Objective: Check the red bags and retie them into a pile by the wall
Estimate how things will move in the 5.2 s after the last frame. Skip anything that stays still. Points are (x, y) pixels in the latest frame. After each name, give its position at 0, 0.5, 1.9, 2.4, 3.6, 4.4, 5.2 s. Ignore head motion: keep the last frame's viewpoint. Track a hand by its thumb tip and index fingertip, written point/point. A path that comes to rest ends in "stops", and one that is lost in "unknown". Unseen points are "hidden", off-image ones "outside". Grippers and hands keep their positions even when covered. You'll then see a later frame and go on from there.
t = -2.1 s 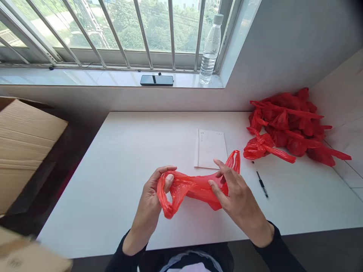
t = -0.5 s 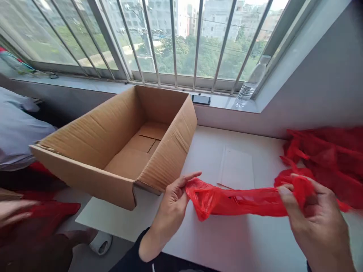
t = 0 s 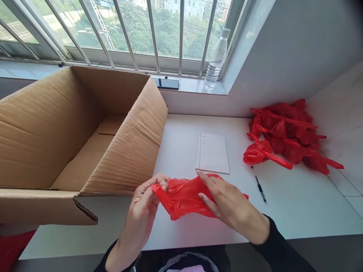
red plastic bag: (193, 196) (200, 198) (171, 152) stops
black and clear pen: (260, 187) (260, 187) (222, 155) (222, 167) (234, 152) stops
black pen cap: (264, 198) hidden (221, 169) (211, 178) (202, 171) stops
left hand: (162, 184)/(164, 197) (177, 189)/(175, 193) (210, 182)/(210, 165) (209, 176)/(206, 188) (199, 172)/(204, 170) stops
right hand: (206, 193)/(199, 178) (213, 168)/(212, 173) (221, 158)/(217, 159) (217, 165)/(215, 173) (226, 148)/(222, 149) stops

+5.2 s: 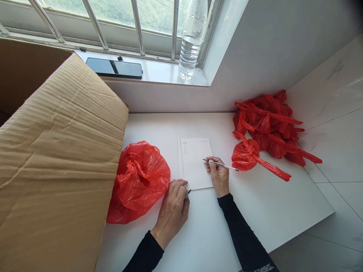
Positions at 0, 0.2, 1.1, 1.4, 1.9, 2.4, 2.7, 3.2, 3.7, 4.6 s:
black and clear pen: (221, 165) (221, 165) (206, 153) (203, 155) stops
right hand: (210, 159)/(207, 159) (210, 159)/(207, 159) (192, 153)/(191, 153) (190, 155)/(188, 156) stops

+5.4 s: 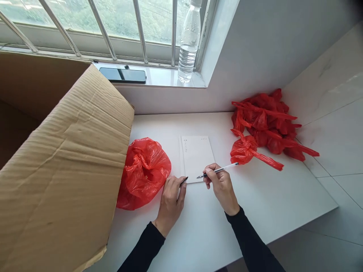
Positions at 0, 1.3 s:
black and clear pen: (218, 170) (227, 179)
black pen cap: (184, 181) (228, 195)
left hand: (184, 185)/(188, 179) (166, 192)/(163, 176)
right hand: (207, 168)/(204, 175) (218, 182)/(229, 193)

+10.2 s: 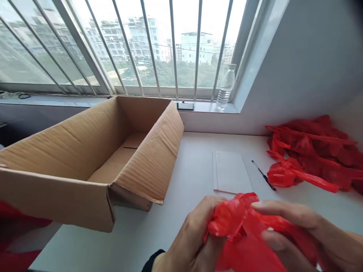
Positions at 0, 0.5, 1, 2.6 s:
red plastic bag: (252, 238) (242, 229) (199, 208) (214, 223)
left hand: (225, 228)/(236, 218) (212, 180)/(222, 200) (254, 227)/(253, 226) (195, 235)/(203, 209)

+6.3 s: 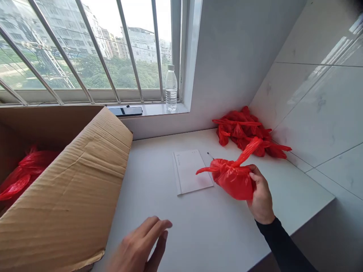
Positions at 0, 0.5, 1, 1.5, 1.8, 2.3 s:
red plastic bag: (234, 179) (189, 228) (183, 224) (183, 223) (185, 222) (193, 220)
left hand: (165, 228)/(174, 217) (175, 223)/(179, 225) (155, 222)/(156, 222) (160, 222)/(161, 222) (167, 224)/(163, 206) (153, 225)/(154, 222)
right hand: (248, 172)/(243, 175) (205, 222)/(203, 209) (214, 211)/(212, 207) (211, 210)/(213, 216) (215, 209)/(214, 195) (240, 208)/(249, 200)

